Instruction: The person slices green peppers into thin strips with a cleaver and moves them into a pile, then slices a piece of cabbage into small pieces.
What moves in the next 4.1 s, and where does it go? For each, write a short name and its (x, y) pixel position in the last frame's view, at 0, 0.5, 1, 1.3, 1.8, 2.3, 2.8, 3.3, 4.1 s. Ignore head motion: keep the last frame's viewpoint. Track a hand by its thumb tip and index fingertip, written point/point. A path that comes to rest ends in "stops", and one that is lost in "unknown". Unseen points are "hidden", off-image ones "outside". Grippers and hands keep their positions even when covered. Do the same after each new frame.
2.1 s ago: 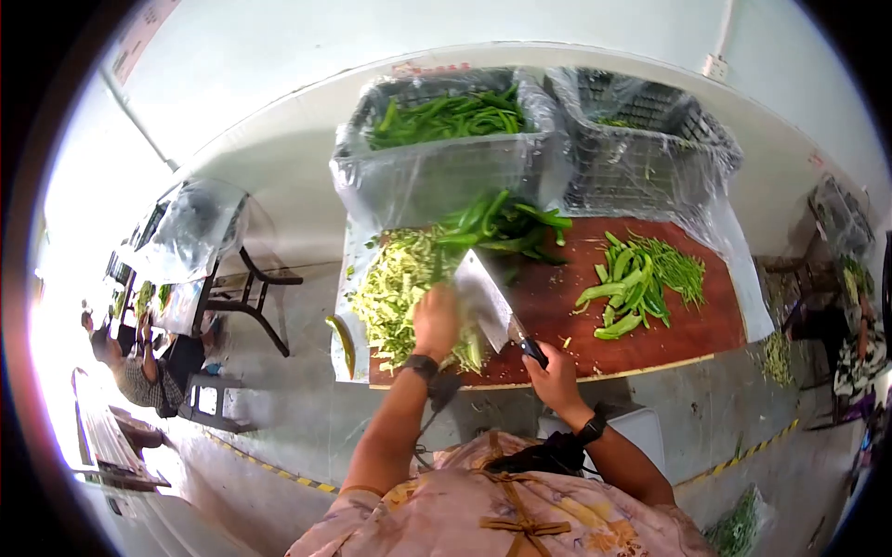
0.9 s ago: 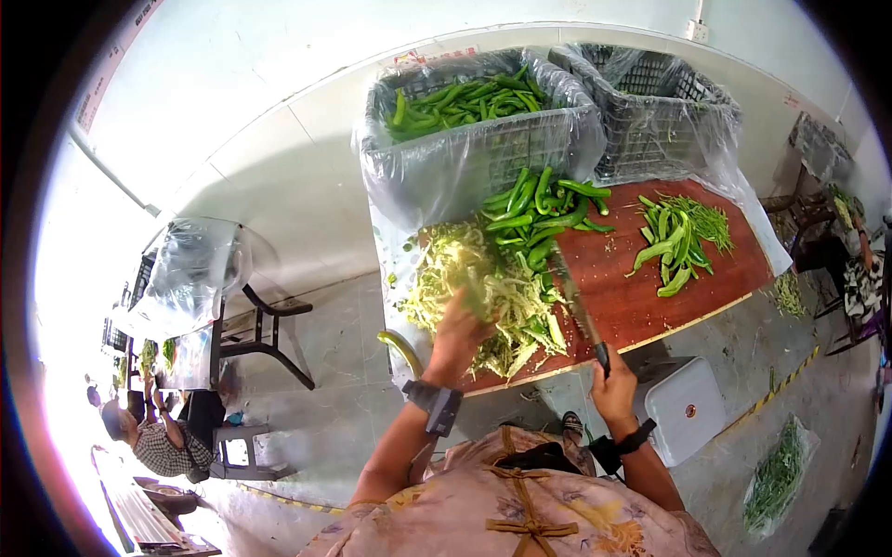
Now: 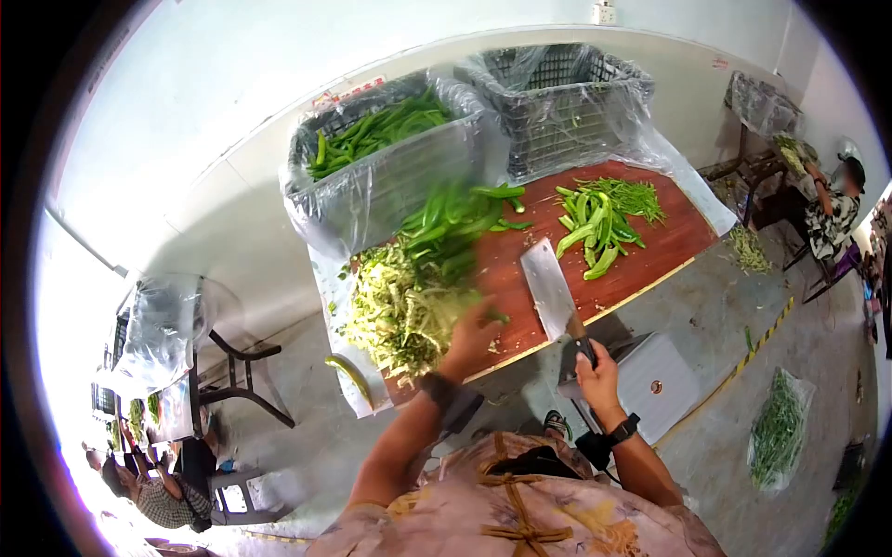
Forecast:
steel cleaver with black handle: (553, 295) (576, 318) (575, 323) (574, 327) (570, 334) (574, 332) (575, 337) (576, 339) (567, 330)
short split green pepper piece: (496, 316) (545, 303) stops
left hand: (498, 321)/(494, 300) (536, 302)/(540, 289) (540, 323)/(545, 305) (535, 326)/(546, 310) (534, 326)/(544, 308) (535, 328)/(541, 312) (535, 327)/(541, 310) (537, 327)/(540, 312) (530, 328)/(538, 305)
right hand: (576, 353)/(582, 338) (598, 365)/(595, 367) (589, 369)/(585, 374) (588, 374)/(582, 379) (581, 381)/(576, 385) (585, 382)/(582, 386) (589, 387)/(583, 389) (591, 388)/(586, 392) (578, 379)/(574, 382)

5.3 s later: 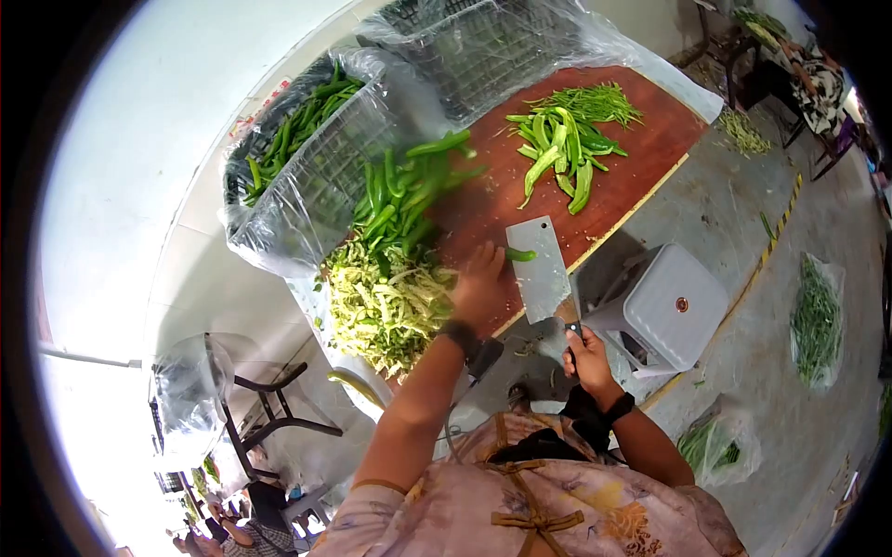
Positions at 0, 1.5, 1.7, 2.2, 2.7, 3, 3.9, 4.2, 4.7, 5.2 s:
steel cleaver with black handle: (542, 274) (512, 242) (506, 233) (505, 233) (505, 231) (502, 224) (546, 237) (546, 236) (575, 224) (554, 235)
short split green pepper piece: (520, 255) (528, 250) (523, 241) (514, 244) (519, 249) (519, 258) (500, 248) (500, 248) (516, 238) (497, 241)
left hand: (509, 276)/(499, 246) (519, 269)/(520, 249) (514, 253)/(514, 240) (494, 253)/(499, 239) (501, 259)/(502, 241) (500, 257)/(501, 244) (466, 246)/(456, 245) (452, 248)/(439, 245) (509, 270)/(503, 252) (522, 269)/(514, 256)
right hand: (565, 335)/(564, 334) (531, 294)/(533, 301) (531, 287)/(534, 293) (540, 277)/(547, 283) (547, 268)/(551, 265) (551, 260)/(556, 259) (605, 273)/(606, 265) (608, 270)/(608, 259) (640, 264)/(633, 240) (618, 260)/(603, 238)

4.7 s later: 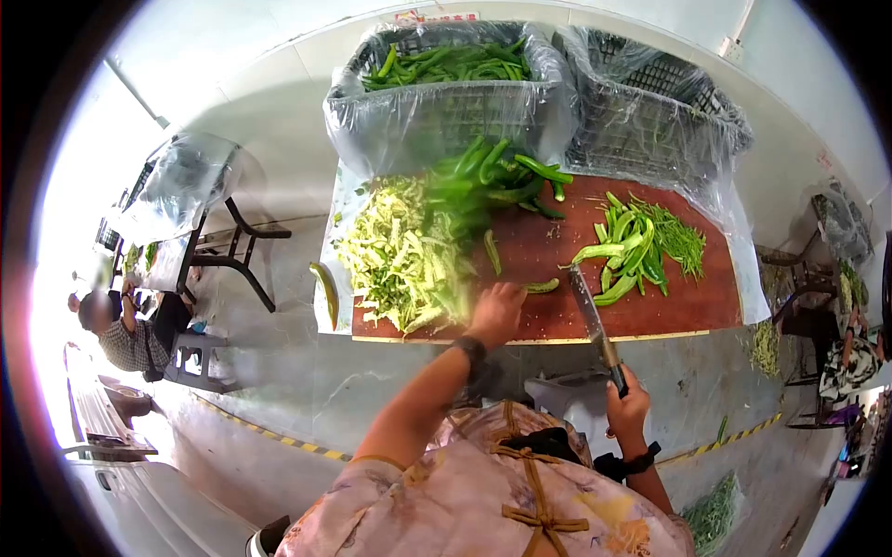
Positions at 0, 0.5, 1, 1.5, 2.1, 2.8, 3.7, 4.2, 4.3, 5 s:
steel cleaver with black handle: (591, 315) (571, 310) (573, 319) (568, 316) (556, 296) (525, 266) (584, 309) (574, 311) (573, 316) (556, 316)
short split green pepper piece: (541, 287) (525, 277) (524, 274) (519, 274) (509, 270) hidden (517, 283) (518, 289) (518, 291) (508, 287)
left hand: (516, 306)/(523, 289) (526, 313)/(528, 299) (529, 320)/(528, 302) (525, 317)/(528, 302) (520, 312)/(523, 300) (517, 310)/(521, 292) (505, 292)/(512, 278) (510, 318)/(515, 306) (510, 324)/(516, 309) (512, 326)/(514, 319)
right hand: (611, 381)/(621, 360) (599, 366)/(602, 342) (599, 381)/(595, 360) (592, 378)/(586, 357) (583, 357)/(577, 336) (556, 316)/(549, 297) (612, 370)/(610, 350) (603, 372)/(599, 351) (602, 378)/(599, 358) (585, 378)/(578, 358)

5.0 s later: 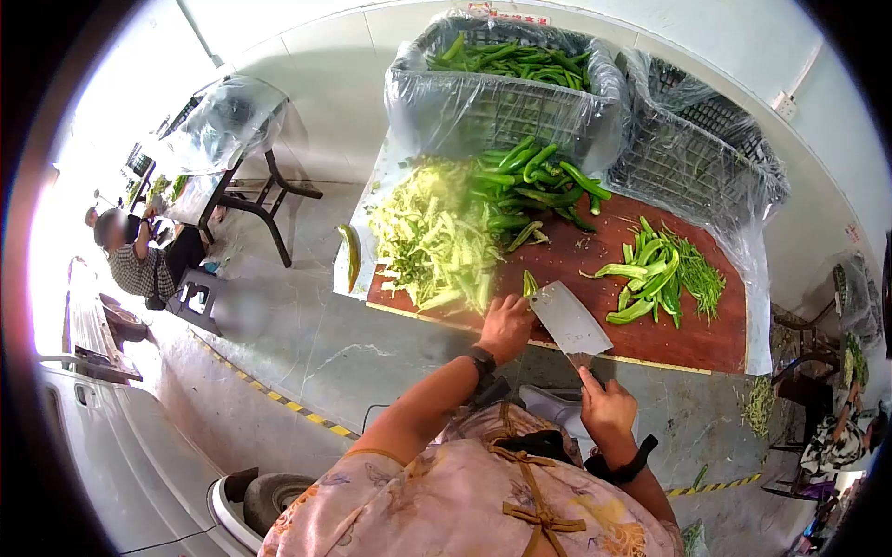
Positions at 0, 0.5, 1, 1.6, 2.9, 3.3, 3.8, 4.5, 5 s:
steel cleaver with black handle: (571, 322) (568, 315) (549, 286) (584, 304) (556, 270) (593, 319) (594, 329) (596, 327) (581, 323)
short split green pepper piece: (530, 285) (526, 281) (529, 285) (532, 290) (531, 286) (519, 272) (620, 243) stops
short split green pepper piece: (524, 235) (524, 235) (524, 235) (524, 235) (524, 235) (524, 235) (550, 227) (585, 216) (553, 287)
left hand: (525, 324)/(529, 318) (527, 322)/(531, 315) (527, 317)/(531, 307) (517, 288)/(526, 280) (526, 316)/(531, 305) (536, 296)/(534, 292) (546, 236)/(547, 229) (537, 248)/(539, 236) (526, 315)/(532, 306)
right hand: (586, 388)/(584, 367) (586, 381)/(583, 362) (571, 344)/(566, 324) (602, 366)/(605, 345) (577, 338)/(577, 316) (605, 385)/(609, 365) (600, 395)/(605, 375) (604, 394)/(609, 373) (596, 388)/(598, 366)

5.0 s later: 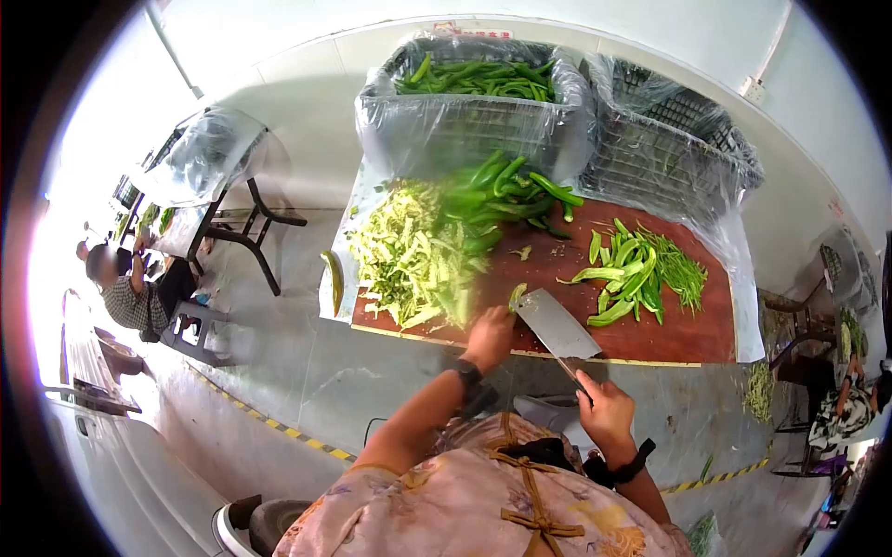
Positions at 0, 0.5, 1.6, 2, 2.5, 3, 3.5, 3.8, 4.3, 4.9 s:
steel cleaver with black handle: (559, 329) (550, 324) (551, 324) (557, 288) (567, 324) (547, 327) (545, 318) (543, 311) (521, 279) (604, 316)
short split green pepper piece: (517, 295) (508, 294) (508, 296) (510, 307) (512, 290) (512, 288) (507, 284) (501, 281) hidden hidden
left hand: (507, 326)/(512, 316) (507, 328)/(508, 325) (507, 327)/(509, 323) (502, 318)/(508, 311) (510, 322)/(511, 314) (503, 333)/(508, 314) (509, 329)/(508, 316) (509, 327)/(508, 315) (510, 324)/(509, 313) (518, 289)/(519, 279)
right hand: (580, 391)/(580, 369) (568, 386)/(565, 364) (576, 384)/(571, 363) (579, 351)/(579, 329) (585, 386)/(588, 366) (566, 386)/(565, 364) (562, 381)/(560, 358) (562, 372)/(560, 349) (542, 331)/(540, 309) (617, 380)/(619, 367)

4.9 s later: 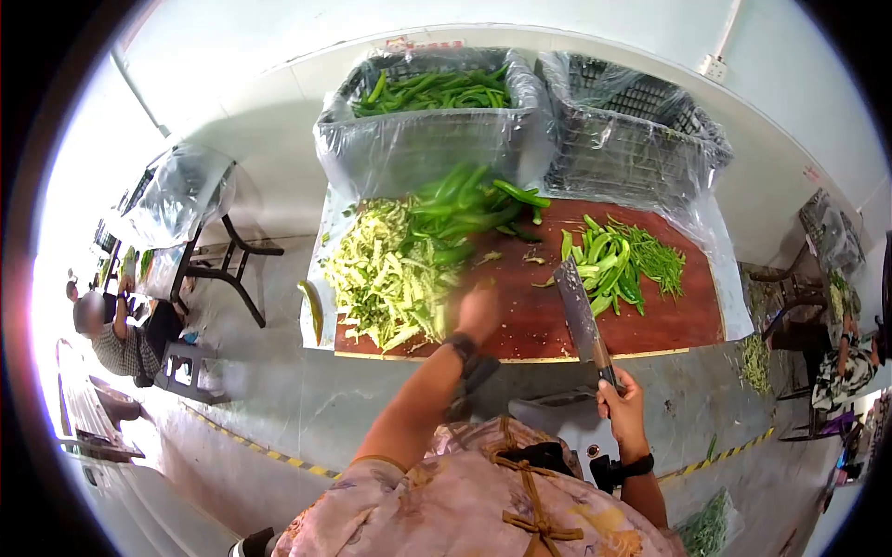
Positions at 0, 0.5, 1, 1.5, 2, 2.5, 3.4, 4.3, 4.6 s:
steel cleaver with black handle: (581, 316) (587, 333) (549, 331) (562, 331) (559, 329) (538, 340) (526, 333) stops
left hand: (493, 299)/(493, 288) (496, 280)/(497, 271) (460, 259)/(460, 241) (494, 303)/(483, 287) (483, 313)/(492, 296) (491, 325)/(493, 307) (492, 328)/(492, 314) (494, 332)/(495, 320) (442, 269)/(438, 253)
right hand: (601, 378)/(602, 364) (604, 398)/(608, 383) (578, 382)/(574, 377) (586, 386)/(587, 384) (581, 390)/(581, 387) (573, 401)/(580, 387) (570, 387)/(588, 381) (565, 381)/(583, 376) (559, 382)/(576, 377)

